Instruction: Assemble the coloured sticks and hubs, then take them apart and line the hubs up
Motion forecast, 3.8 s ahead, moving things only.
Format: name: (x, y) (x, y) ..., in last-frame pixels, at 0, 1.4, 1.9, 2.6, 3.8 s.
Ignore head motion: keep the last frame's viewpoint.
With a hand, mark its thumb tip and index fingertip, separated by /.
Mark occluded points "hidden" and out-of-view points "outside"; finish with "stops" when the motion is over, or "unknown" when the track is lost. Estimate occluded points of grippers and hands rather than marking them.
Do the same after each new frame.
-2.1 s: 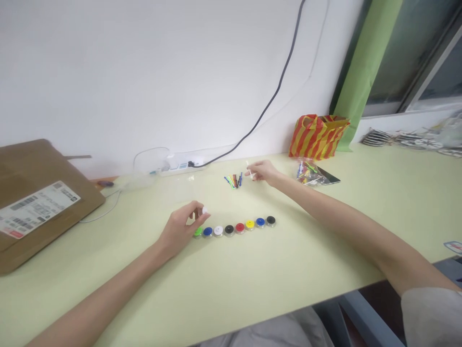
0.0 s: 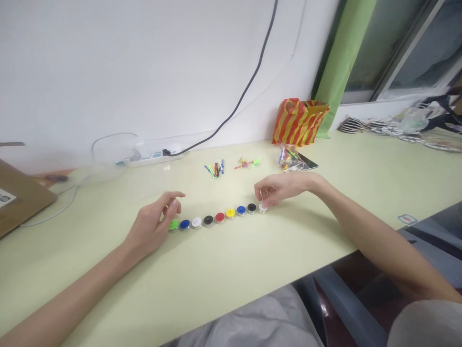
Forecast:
red hub with red stick: (243, 165) (243, 165) (241, 166) hidden (174, 206)
left hand: (177, 203)/(183, 198) (178, 202)/(187, 208) (176, 200)/(187, 204) (198, 212)/(203, 201) (193, 203)/(192, 194)
right hand: (263, 209)/(264, 204) (259, 171)/(249, 160) (245, 168)/(243, 171) (202, 205)/(198, 210) (204, 210)/(189, 199)

